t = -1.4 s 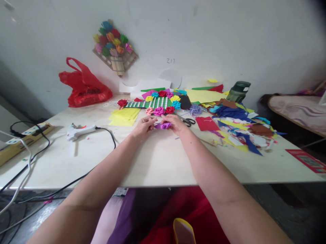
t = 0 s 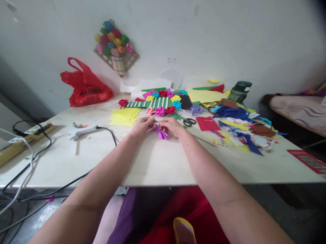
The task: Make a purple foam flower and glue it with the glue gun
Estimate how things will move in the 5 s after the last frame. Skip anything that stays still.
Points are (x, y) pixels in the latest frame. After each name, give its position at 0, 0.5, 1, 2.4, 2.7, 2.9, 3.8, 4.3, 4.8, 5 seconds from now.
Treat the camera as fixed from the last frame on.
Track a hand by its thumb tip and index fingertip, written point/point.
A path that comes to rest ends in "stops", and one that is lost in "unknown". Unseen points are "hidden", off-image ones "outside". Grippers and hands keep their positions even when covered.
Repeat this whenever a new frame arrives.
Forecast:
left hand: (155, 116)/(155, 122) (155, 115)/(155, 122) (155, 114)/(155, 114) (157, 122)/(159, 124) (156, 122)/(158, 122) (158, 123)/(159, 126) (157, 122)/(158, 123) stops
right hand: (157, 123)/(160, 127) (155, 130)/(156, 128) (155, 125)/(158, 128) (158, 120)/(158, 122) (160, 123)/(158, 120) (161, 124)/(158, 120) (162, 124)/(160, 121) (161, 123)/(162, 120) stops

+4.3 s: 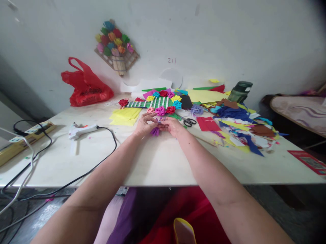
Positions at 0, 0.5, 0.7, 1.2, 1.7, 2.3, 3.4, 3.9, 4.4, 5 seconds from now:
purple folded foam flower: (156, 130) (156, 130) (156, 130) (157, 127) (154, 128) (155, 129) (157, 125) (157, 125) (157, 126) (154, 120)
left hand: (157, 123)/(157, 124) (158, 124)/(157, 124) (158, 123)/(157, 123) (151, 120)/(151, 116) (158, 125)/(158, 119) (162, 125)/(161, 123) (157, 121)/(155, 119) (159, 121)/(155, 122) (156, 118)/(152, 121) (146, 118)/(145, 117)
right hand: (161, 123)/(162, 120) (159, 122)/(161, 121) (159, 122)/(161, 121) (160, 122)/(161, 119) (158, 121)/(161, 119) (160, 120)/(158, 120) (159, 119)/(158, 122) (158, 119)/(159, 122) (158, 120)/(161, 123) (161, 113)/(161, 118)

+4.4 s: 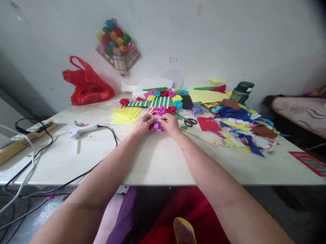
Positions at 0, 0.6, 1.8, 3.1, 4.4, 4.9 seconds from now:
purple folded foam flower: (158, 125) (155, 120) (157, 125) (159, 130) (159, 118) (168, 130)
left hand: (157, 118)/(153, 120) (147, 117)/(146, 116) (154, 117)/(152, 114) (161, 127)/(160, 120) (158, 119)/(160, 118) (174, 125)/(169, 127)
right hand: (159, 119)/(162, 123) (162, 113)/(162, 118) (163, 113)/(161, 116) (162, 113)/(163, 118) (186, 119)/(189, 117) (191, 121)/(191, 119)

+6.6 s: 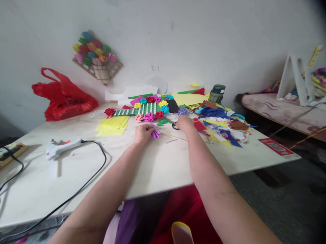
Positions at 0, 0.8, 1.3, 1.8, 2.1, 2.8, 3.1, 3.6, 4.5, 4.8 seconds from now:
purple folded foam flower: (155, 134) (154, 136) (152, 135) (149, 132) (150, 132) (145, 130) (144, 129) (144, 129) (140, 132) (141, 132)
black-handled scissors: hidden (172, 124) (171, 125) (174, 126) (176, 126) (171, 126) (168, 128) (165, 131) (163, 129) (161, 129)
left hand: (154, 128)/(154, 127) (153, 132)/(155, 131) (153, 129)/(153, 129) (148, 124)/(148, 126) (149, 124)/(148, 126) (148, 122)/(146, 126) stops

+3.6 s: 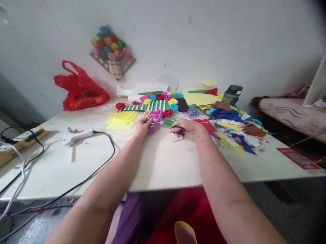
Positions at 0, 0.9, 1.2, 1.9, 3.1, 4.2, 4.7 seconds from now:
black-handled scissors: (174, 129) (170, 127) (168, 127) (166, 127) (162, 128) (162, 130) (173, 125)
right hand: (170, 131)/(173, 134) (171, 132)/(170, 126) (169, 131)/(168, 124) (165, 130)/(166, 125) (160, 131)/(163, 126) (160, 133)/(162, 125) (175, 130)/(173, 128)

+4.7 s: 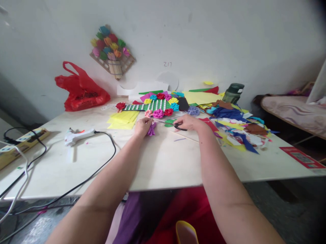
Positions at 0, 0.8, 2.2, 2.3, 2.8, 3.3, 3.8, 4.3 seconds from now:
purple folded foam flower: (151, 129) (153, 128) (155, 131) (155, 131) (154, 129) (154, 121) (156, 119) (160, 120)
black-handled scissors: (174, 125) (186, 126) (188, 128) stops
left hand: (154, 120)/(152, 124) (155, 117)/(153, 119) (164, 121)/(162, 125) (165, 122)/(162, 125) (157, 120)/(150, 125) (155, 126)/(150, 126) (158, 122)/(154, 122) (162, 124)/(157, 123)
right hand: (176, 129)/(173, 127) (184, 132)/(189, 131) (161, 119)/(159, 117) (160, 119)/(159, 119) (203, 104)/(202, 101) (199, 108)/(196, 106) (170, 117)/(169, 120) (163, 120)/(163, 120)

